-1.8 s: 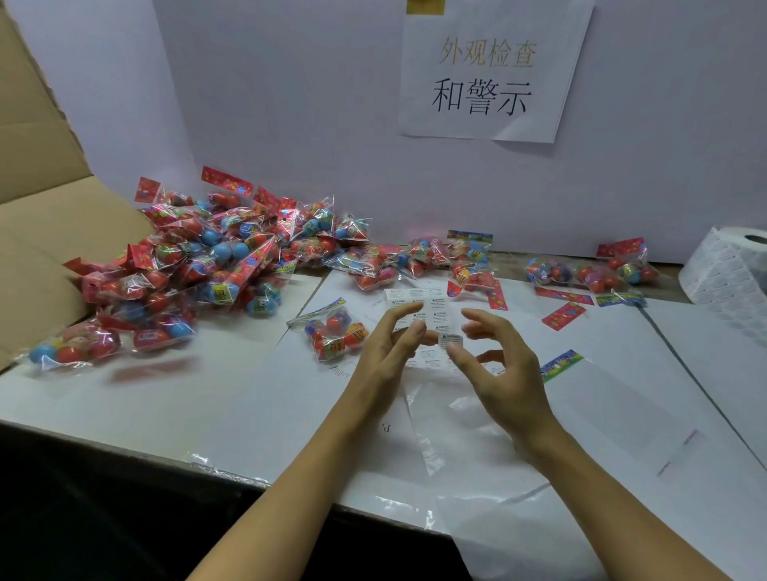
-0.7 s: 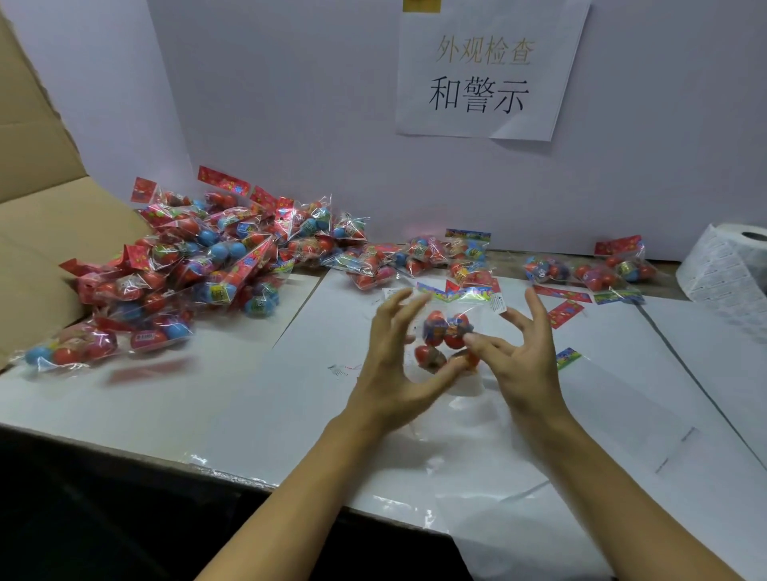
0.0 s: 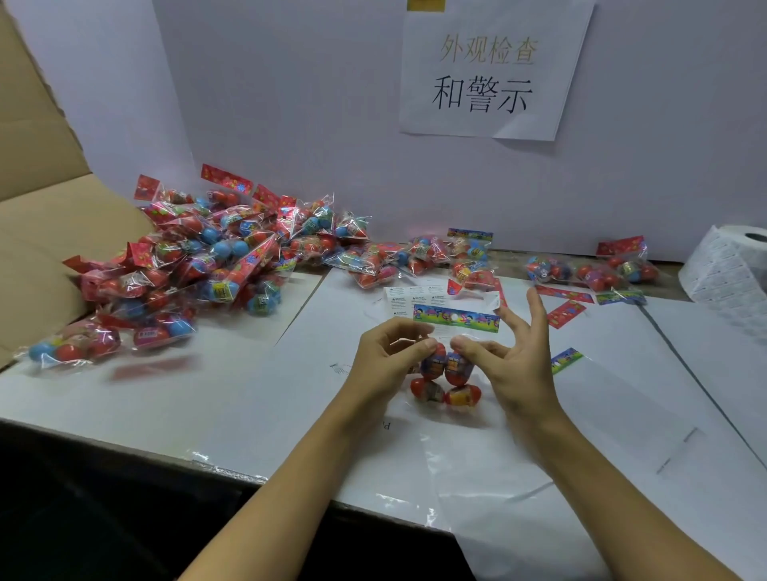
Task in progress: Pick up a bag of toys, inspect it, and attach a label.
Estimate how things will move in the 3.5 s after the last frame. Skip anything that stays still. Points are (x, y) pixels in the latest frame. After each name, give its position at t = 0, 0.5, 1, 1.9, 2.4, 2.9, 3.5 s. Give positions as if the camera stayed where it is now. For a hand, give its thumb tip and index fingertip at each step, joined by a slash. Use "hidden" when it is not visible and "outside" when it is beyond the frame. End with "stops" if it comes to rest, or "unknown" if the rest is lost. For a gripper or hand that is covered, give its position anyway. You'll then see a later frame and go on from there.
toy egg bag with blue-green header: (447, 362) (464, 354) (421, 317) (426, 320) (427, 323) (423, 320) (427, 315)
small white label: (531, 293) (530, 299) (491, 315) (446, 347) (448, 347) (446, 344) (444, 340)
left hand: (434, 340)/(435, 333) (465, 380)/(438, 303) (442, 339)/(434, 308) (451, 365)/(442, 326) (442, 354)/(442, 328) (438, 340)/(438, 319) (432, 332)/(435, 315)
right hand: (454, 339)/(522, 280) (473, 327)/(554, 286) (489, 311)/(517, 298) (447, 346)/(481, 300) (446, 349)/(477, 301) (456, 336)/(492, 291) (478, 341)/(495, 301)

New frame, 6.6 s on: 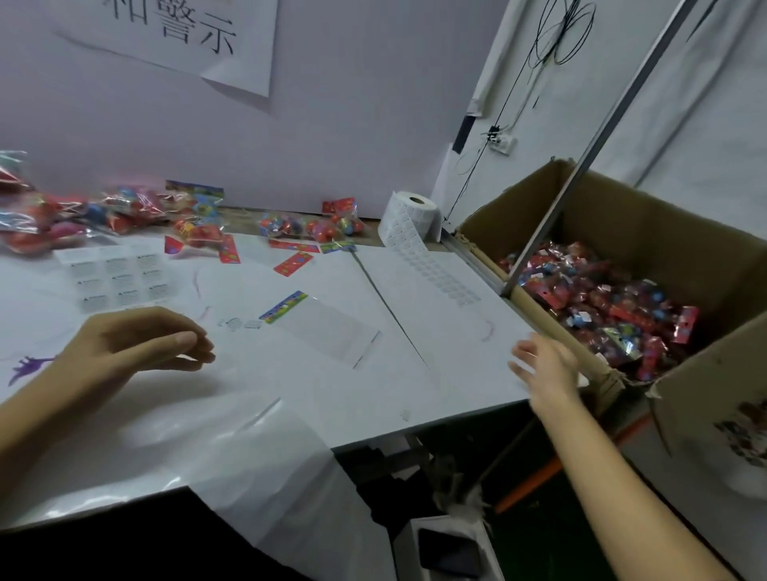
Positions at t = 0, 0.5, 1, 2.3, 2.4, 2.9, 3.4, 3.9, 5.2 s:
toy egg bag with red header: (66, 218) (66, 218) (66, 218) (142, 282) (137, 287) (162, 310) (164, 322) (180, 298) (174, 270)
white label backing strip: (192, 425) (192, 425) (185, 379) (180, 382) stops

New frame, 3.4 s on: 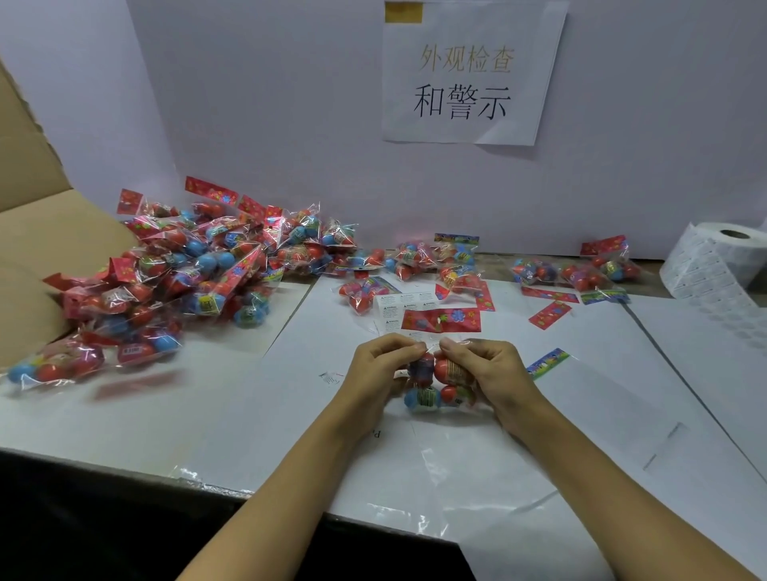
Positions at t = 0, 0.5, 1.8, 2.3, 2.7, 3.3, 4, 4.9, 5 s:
toy egg bag with red header: (437, 365) (451, 346) (451, 322) (434, 333) (435, 337) (445, 329) (430, 310) (432, 301) (432, 301)
left hand: (424, 348)/(429, 354) (434, 348)/(436, 347) (402, 318)/(431, 331) (418, 327)/(422, 328) (419, 330)/(425, 333) (446, 360)/(443, 357) (423, 334)/(425, 313) (412, 334)/(415, 314) (409, 332)/(412, 312)
right hand: (440, 339)/(434, 355) (460, 320)/(443, 336) (476, 308)/(450, 316) (439, 341)/(432, 328) (452, 320)/(429, 333) (465, 312)/(436, 326) (444, 330)/(426, 355) (466, 315)/(458, 356) (464, 315)/(448, 346)

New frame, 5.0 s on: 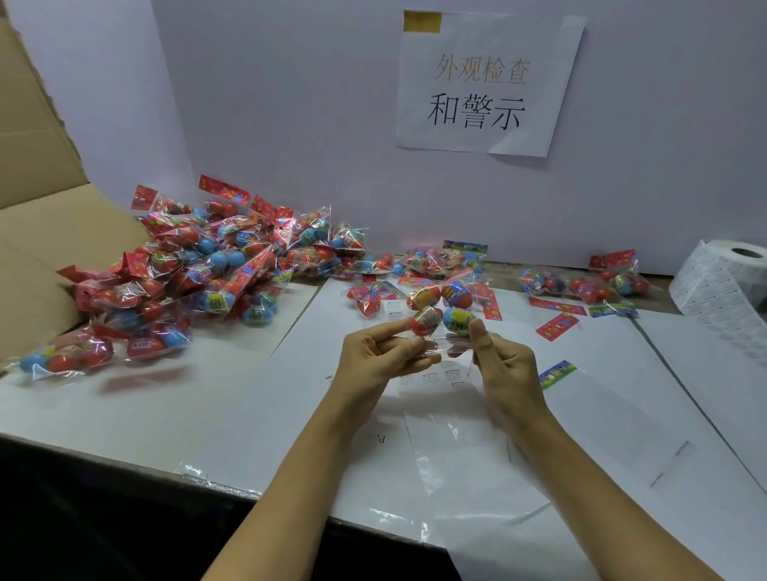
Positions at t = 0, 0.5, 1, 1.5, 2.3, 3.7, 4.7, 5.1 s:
toy egg bag with red header: (441, 308) (454, 319) (458, 322) (437, 317) (439, 312) (443, 374) (402, 334) (386, 332)
white label backing strip: (458, 442) (458, 442) (458, 442) (458, 442) (458, 442) (458, 442) (458, 442) (473, 432)
left hand: (417, 338)/(420, 318) (438, 359)/(440, 324) (431, 335)/(436, 334) (436, 351)/(420, 331) (419, 351)/(419, 328) (434, 349)/(421, 327) (441, 377)/(426, 353) (455, 377)/(436, 313)
right hand: (473, 324)/(455, 354) (435, 342)/(444, 326) (456, 330)/(448, 332) (443, 342)/(445, 367) (493, 317)/(451, 351) (452, 347)/(446, 351) (466, 359)/(475, 327) (478, 340)/(501, 335)

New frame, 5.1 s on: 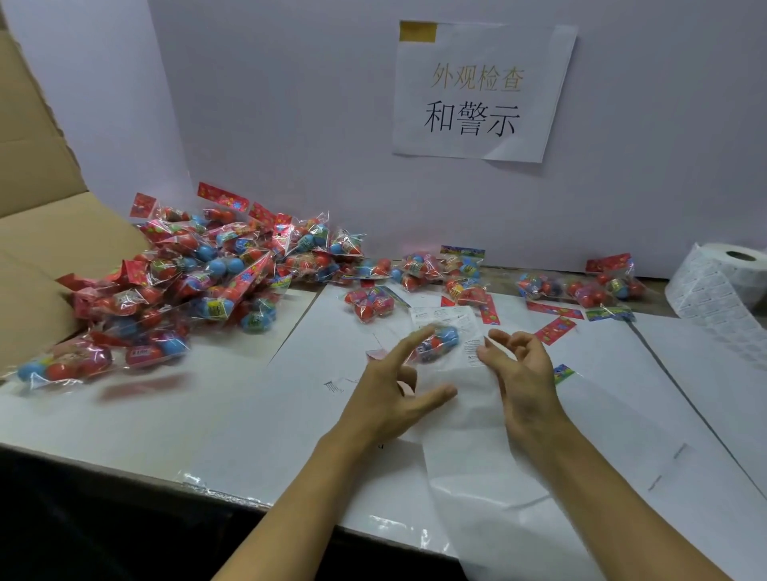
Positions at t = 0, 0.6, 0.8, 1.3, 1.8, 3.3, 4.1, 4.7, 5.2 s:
white label backing strip: (471, 437) (454, 445) (455, 445) (458, 449) (455, 449) (455, 450) (454, 450) (455, 450) (467, 445)
small white label: hidden hidden hidden hidden hidden hidden (442, 368) (443, 371) (498, 340)
left hand: (453, 383)/(434, 319) (440, 369)/(415, 308) (438, 367)/(415, 308) (430, 381)/(413, 314) (427, 382)/(413, 318) (441, 378)/(400, 304) (437, 381)/(396, 300) (438, 381)/(398, 303) (453, 366)/(437, 383)
right hand: (476, 345)/(499, 340) (447, 359)/(450, 359) (450, 362)/(451, 359) (435, 384)/(442, 375) (438, 377)/(441, 382) (444, 381)/(443, 374) (434, 380)/(440, 375) (442, 377)/(444, 379) (496, 338)/(494, 344)

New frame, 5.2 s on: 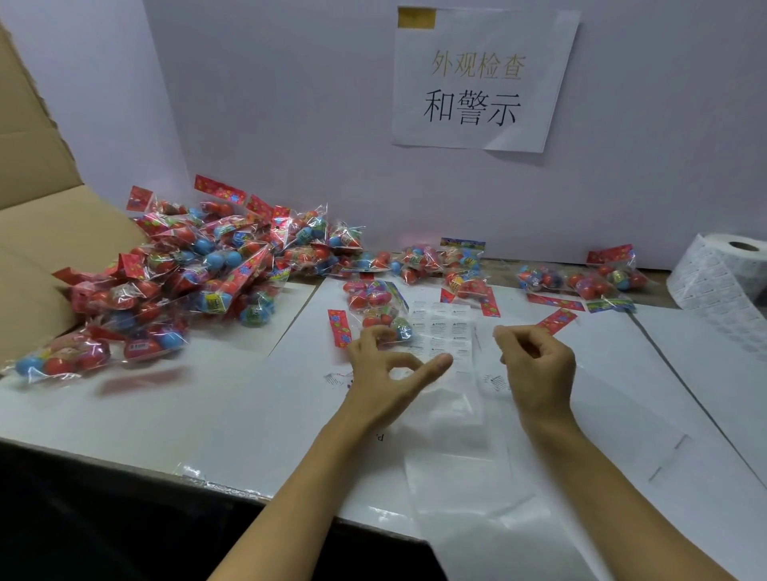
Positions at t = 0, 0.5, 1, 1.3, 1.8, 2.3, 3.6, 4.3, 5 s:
toy egg bag with red header: (374, 327) (374, 327) (374, 327) (378, 329) (432, 360) (442, 357) (409, 324) stops
small white label: (499, 332) (439, 339) (463, 322) (502, 281) (529, 282) (540, 284) (437, 343) stops
left hand: (453, 358)/(437, 375) (456, 375)/(447, 350) (404, 340)/(379, 331) (390, 330)/(366, 320) (422, 346)/(387, 296) (453, 373)/(424, 317) (432, 351)/(417, 305) (431, 350)/(414, 304) (432, 355)/(418, 309)
right hand: (496, 329)/(495, 336) (437, 358)/(446, 335) (464, 337)/(469, 321) (459, 340)/(505, 287) (447, 339)/(520, 281) (459, 340)/(534, 287) (451, 347)/(447, 347) (450, 347)/(445, 345) (454, 342)/(458, 335)

